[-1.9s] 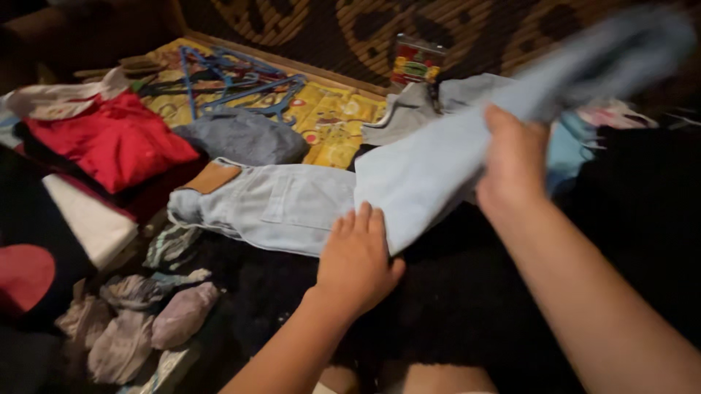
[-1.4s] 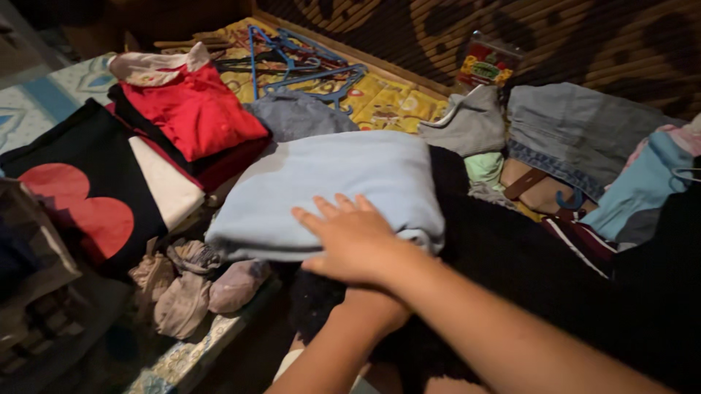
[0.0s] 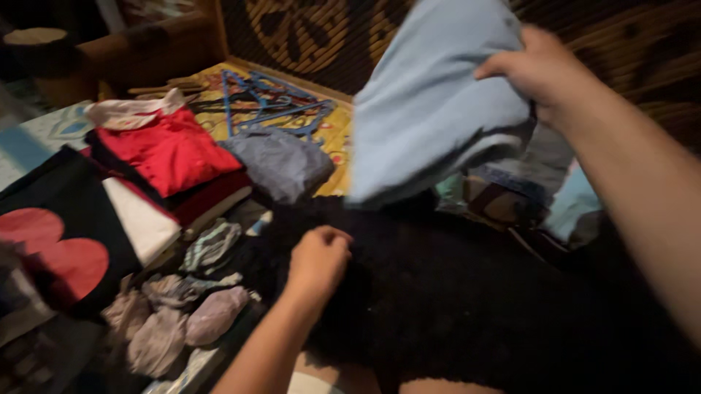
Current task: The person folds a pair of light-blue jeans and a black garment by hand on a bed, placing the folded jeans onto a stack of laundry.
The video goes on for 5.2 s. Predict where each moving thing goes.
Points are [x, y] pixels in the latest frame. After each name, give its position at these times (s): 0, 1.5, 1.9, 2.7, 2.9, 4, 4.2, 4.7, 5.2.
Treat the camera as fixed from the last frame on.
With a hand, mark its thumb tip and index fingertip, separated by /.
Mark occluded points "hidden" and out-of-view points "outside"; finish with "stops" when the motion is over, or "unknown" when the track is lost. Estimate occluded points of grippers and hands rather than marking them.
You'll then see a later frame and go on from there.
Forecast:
light-blue jeans: [438, 109] [451, 253] [449, 244] [460, 248] [455, 239] [407, 181] [262, 121] outside outside
left hand: [343, 237]/[347, 240] [386, 224]/[376, 224] [360, 211]/[356, 217] [358, 220]/[351, 225] [363, 216]/[353, 236] [345, 141]/[356, 159] [180, 98]/[202, 113] outside outside
right hand: [477, 76]/[487, 54] [524, 258]/[535, 251] [551, 281]/[582, 283] [559, 284]/[548, 279] [568, 240]/[564, 262] [492, 174]/[473, 168] [369, 126]/[358, 124] outside outside

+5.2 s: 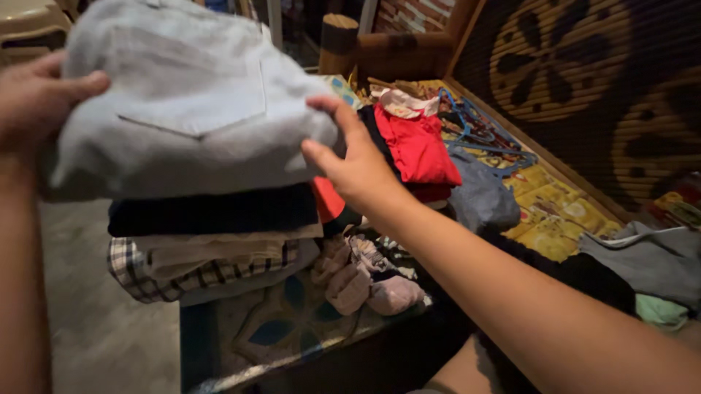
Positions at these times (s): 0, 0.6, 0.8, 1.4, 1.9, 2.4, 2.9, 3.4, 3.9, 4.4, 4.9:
light-blue jeans: [192, 109] [190, 134] [253, 138] hidden hidden hidden hidden hidden hidden hidden hidden
white wire hanger: outside outside outside outside outside outside outside outside outside outside [642, 321]
left hand: [110, 89]/[115, 72] [273, 107]/[271, 79] [441, 138]/[437, 115] outside outside outside outside outside outside outside [541, 314]/[543, 309]
right hand: [309, 156]/[312, 113] [337, 195]/[346, 135] [457, 201]/[462, 165] outside outside outside outside outside outside outside outside

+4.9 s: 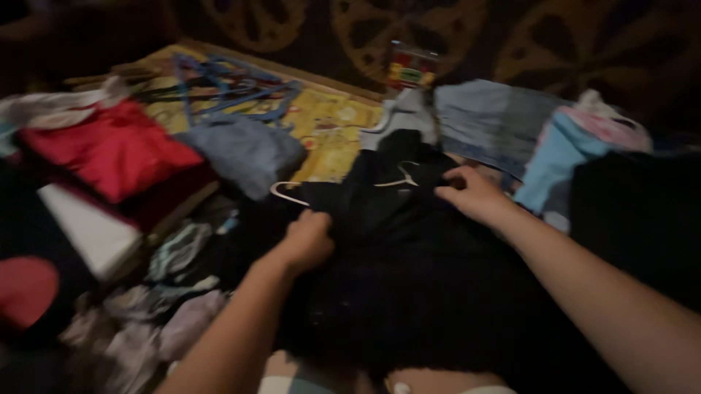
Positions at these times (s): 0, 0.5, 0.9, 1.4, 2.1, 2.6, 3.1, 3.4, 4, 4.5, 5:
black garment with white logo: [400, 224] [399, 183] [410, 230] [415, 192] [416, 168] [393, 201] [393, 194] [390, 190] [382, 194] [385, 196] [370, 199]
white wire hanger: [403, 184] [436, 103] [369, 182] [351, 211] [350, 179] [333, 231] [314, 187] [315, 186] [359, 132] [388, 153] [379, 158]
left hand: [323, 240]/[325, 232] [267, 183]/[242, 168] [350, 163]/[319, 152] [298, 171]/[287, 162] [298, 168]/[244, 132] [305, 201]/[319, 190] [282, 180]/[283, 171] [256, 169]/[246, 171] [261, 161]/[257, 165] [283, 190]/[288, 166] [237, 186]/[239, 146]
right hand: [430, 196]/[438, 181] [445, 112]/[442, 123] [375, 193]/[369, 190] [361, 227]/[363, 223] [368, 186]/[365, 180] [410, 263]/[406, 234] [450, 223]/[456, 201] [466, 244]/[472, 222] [449, 226]/[449, 195] [472, 118]/[507, 102] [511, 138]/[501, 142]

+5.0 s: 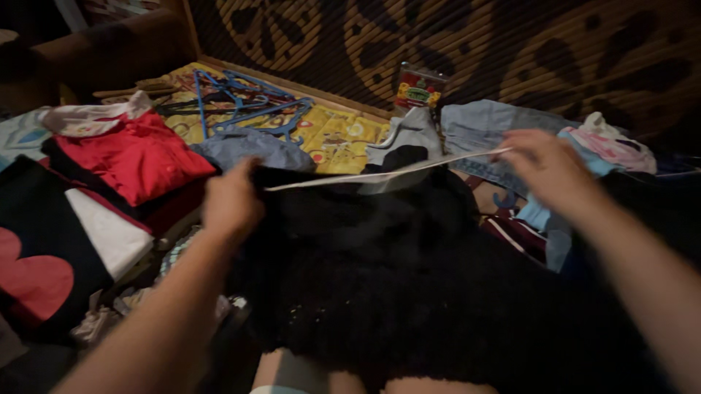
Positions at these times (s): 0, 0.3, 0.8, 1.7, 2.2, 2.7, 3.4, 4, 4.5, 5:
black garment with white logo: [372, 213] [364, 214] [350, 221] [365, 221] [381, 212] [405, 225] [364, 237] [357, 243] [345, 242] [360, 229]
white wire hanger: [383, 175] [391, 112] [345, 155] [316, 73] stops
left hand: [249, 199]/[252, 162] [270, 201]/[262, 186] [321, 236]/[298, 212] [343, 235]/[330, 223] [379, 210]/[376, 211] [397, 191]/[413, 191] [388, 198]/[402, 198] [369, 188]/[382, 189] [384, 219]/[394, 220] [365, 200]/[375, 202]
right hand: [508, 158]/[500, 162] [506, 168]/[497, 175] [396, 153]/[385, 162] [386, 214]/[401, 208] [385, 239]/[396, 212] [428, 192]/[426, 172] [405, 205]/[416, 164] [341, 201]/[327, 182] [417, 188]/[420, 185] [465, 150]/[452, 149]

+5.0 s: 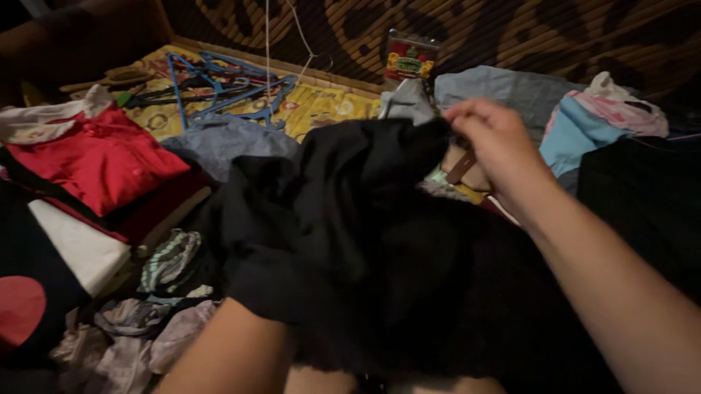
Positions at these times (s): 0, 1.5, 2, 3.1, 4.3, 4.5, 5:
black garment with white logo: [334, 219] [435, 153] [424, 186] [368, 173] [348, 194] [355, 205] [360, 210]
left hand: [339, 186]/[350, 186] [389, 133]/[396, 118] [406, 143]/[419, 159] [307, 87]/[338, 93] [182, 134]/[197, 136] [208, 138]/[241, 154] [267, 189]/[266, 160]
right hand: [443, 122]/[429, 122] [424, 121]/[430, 108] [423, 180]/[428, 182] [403, 172]/[409, 159] [484, 141]/[474, 143] [480, 147]/[478, 137] [432, 186]/[440, 183]

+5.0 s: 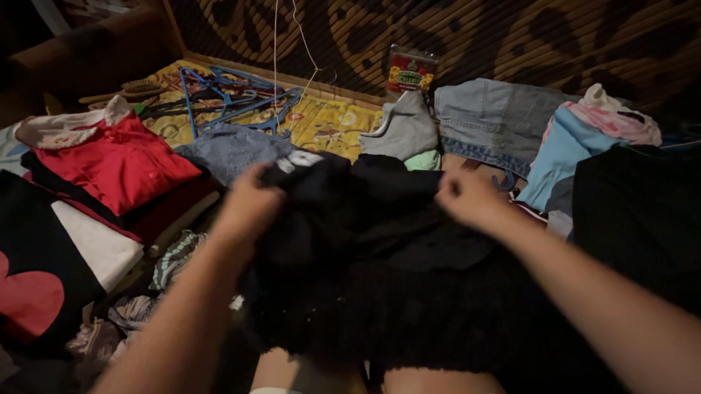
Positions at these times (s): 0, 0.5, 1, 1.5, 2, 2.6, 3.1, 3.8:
black garment with white logo: [367, 213] [386, 205] [375, 213] [367, 209] [360, 146] [344, 156] [354, 205] [193, 198]
left hand: [279, 193]/[279, 165] [312, 191]/[282, 160] [355, 267]/[334, 215] [321, 251]/[319, 221] [255, 108]/[260, 95] [203, 135]/[186, 130] [349, 144]/[347, 132] [8, 171]/[58, 149]
right hand: [438, 192]/[445, 188] [474, 172]/[473, 159] [414, 239]/[420, 216] [429, 223]/[438, 200] [483, 151]/[479, 139] [532, 122]/[527, 114] [359, 112]/[344, 103] [375, 186]/[384, 175]

